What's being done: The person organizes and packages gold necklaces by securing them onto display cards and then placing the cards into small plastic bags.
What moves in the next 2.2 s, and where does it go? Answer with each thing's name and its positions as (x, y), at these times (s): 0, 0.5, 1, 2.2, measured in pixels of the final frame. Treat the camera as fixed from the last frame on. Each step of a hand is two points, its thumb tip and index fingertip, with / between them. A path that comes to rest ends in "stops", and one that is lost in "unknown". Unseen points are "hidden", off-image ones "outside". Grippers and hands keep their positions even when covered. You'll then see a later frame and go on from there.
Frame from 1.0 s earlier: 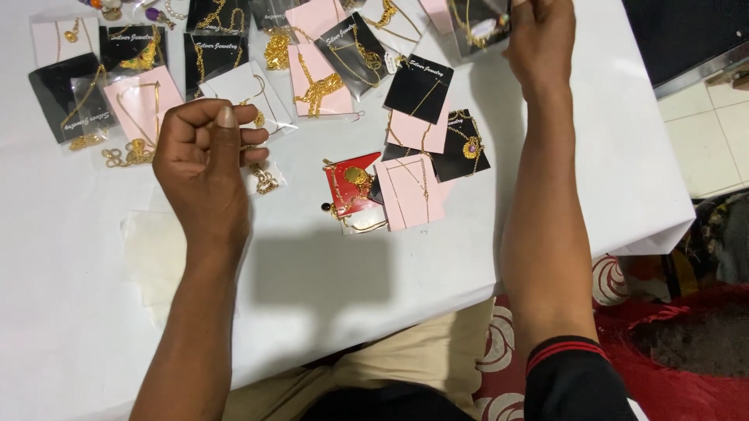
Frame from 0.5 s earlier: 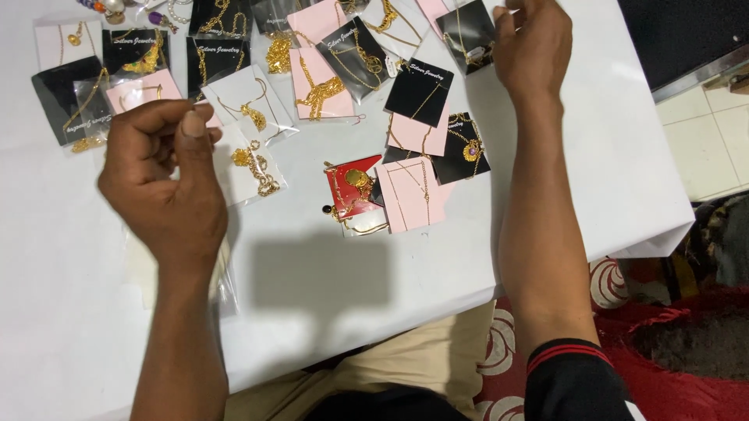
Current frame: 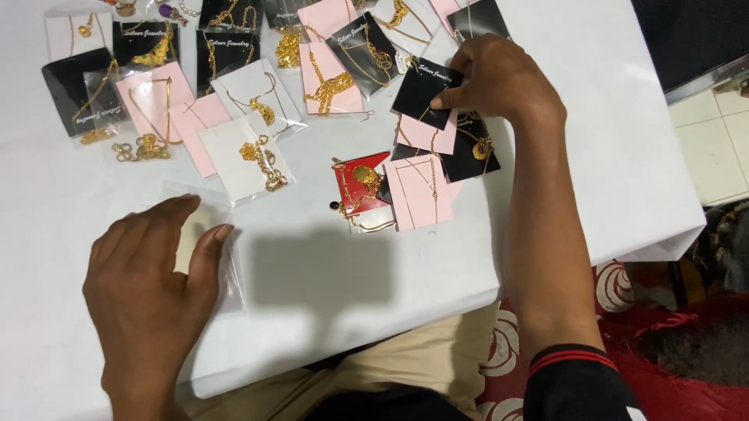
black display card with thin gold chain: (426, 92) (431, 76) (351, 142) (319, 147)
left hand: (220, 221)/(196, 203) (284, 211)/(267, 192) (352, 189)/(340, 139) (310, 153)/(300, 148)
right hand: (438, 107)/(459, 72) (453, 70)/(476, 55) (379, 128)/(401, 102) (337, 133)/(346, 112)

